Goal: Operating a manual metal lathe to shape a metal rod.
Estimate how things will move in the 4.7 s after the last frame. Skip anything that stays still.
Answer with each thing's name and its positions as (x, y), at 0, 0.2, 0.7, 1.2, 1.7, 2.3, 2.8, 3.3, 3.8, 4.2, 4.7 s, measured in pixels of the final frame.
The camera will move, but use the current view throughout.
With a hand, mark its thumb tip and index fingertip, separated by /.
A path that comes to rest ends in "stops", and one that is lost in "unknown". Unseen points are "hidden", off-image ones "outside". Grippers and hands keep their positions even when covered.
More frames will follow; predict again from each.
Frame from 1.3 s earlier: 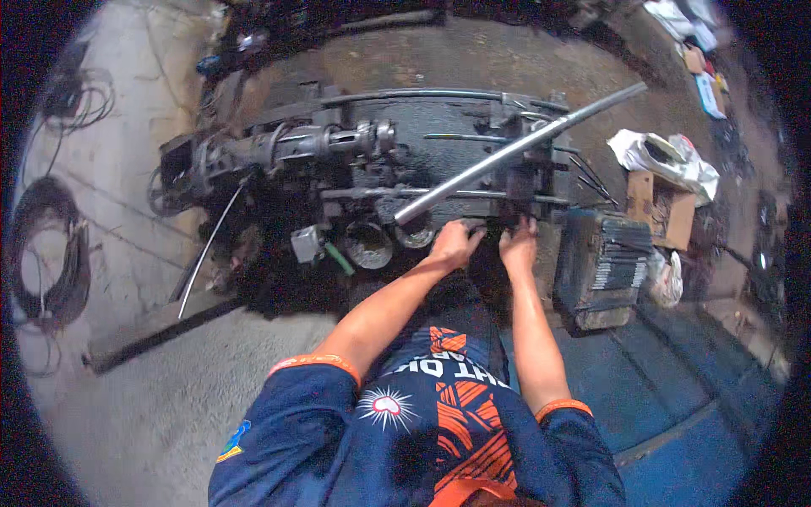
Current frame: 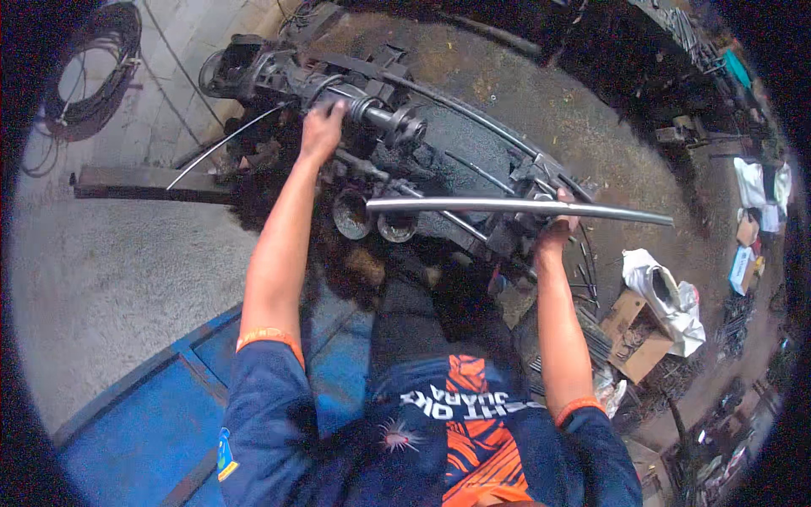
sliding clamp carriage with long steel T-handle: (532, 208) (534, 219) (534, 233) (529, 233) (531, 238) (528, 235) (532, 228) (549, 247) stops
left hand: (342, 101)/(341, 101) (371, 71)/(372, 70) (380, 80)/(385, 78) (375, 78)/(387, 79) (375, 81)/(390, 83) (377, 81)/(389, 81) (379, 80)/(390, 78) (381, 88)/(390, 84) stops
right hand: (561, 191)/(553, 186) (566, 197)/(554, 184) (558, 189)/(545, 179) (546, 183)/(531, 177) (547, 187)/(534, 184) (547, 184)/(530, 181) (546, 180)/(533, 177) (556, 196)/(540, 192) (556, 205)/(543, 199) (556, 202)/(541, 198) (555, 198)/(538, 192)

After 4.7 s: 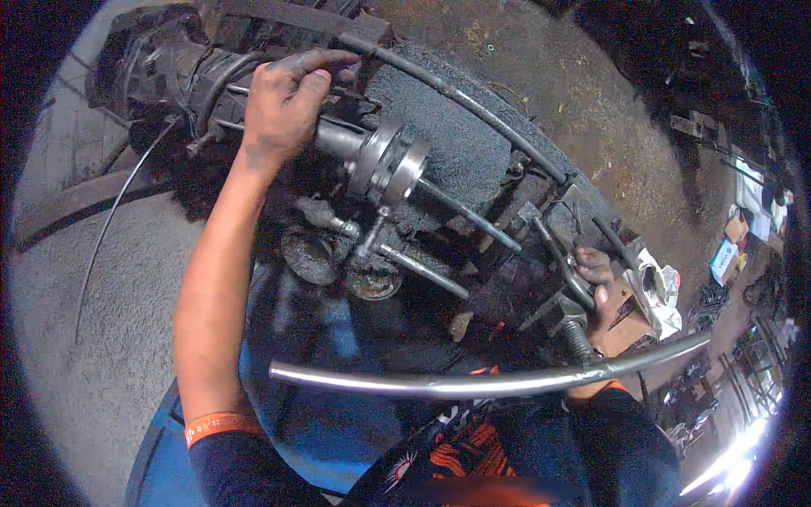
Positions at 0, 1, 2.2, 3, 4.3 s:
sliding clamp carriage with long steel T-handle: (561, 314) (553, 292) (550, 275) (540, 280) (534, 281)
left hand: (325, 72)/(350, 55) (265, 265)/(244, 243) (256, 249)/(249, 236) (262, 244)/(260, 236) (261, 242)/(259, 234)
right hand: (601, 297)/(577, 270) (561, 285)/(583, 258) (550, 252)/(580, 225) (544, 260)/(571, 230) (540, 257)/(572, 224)

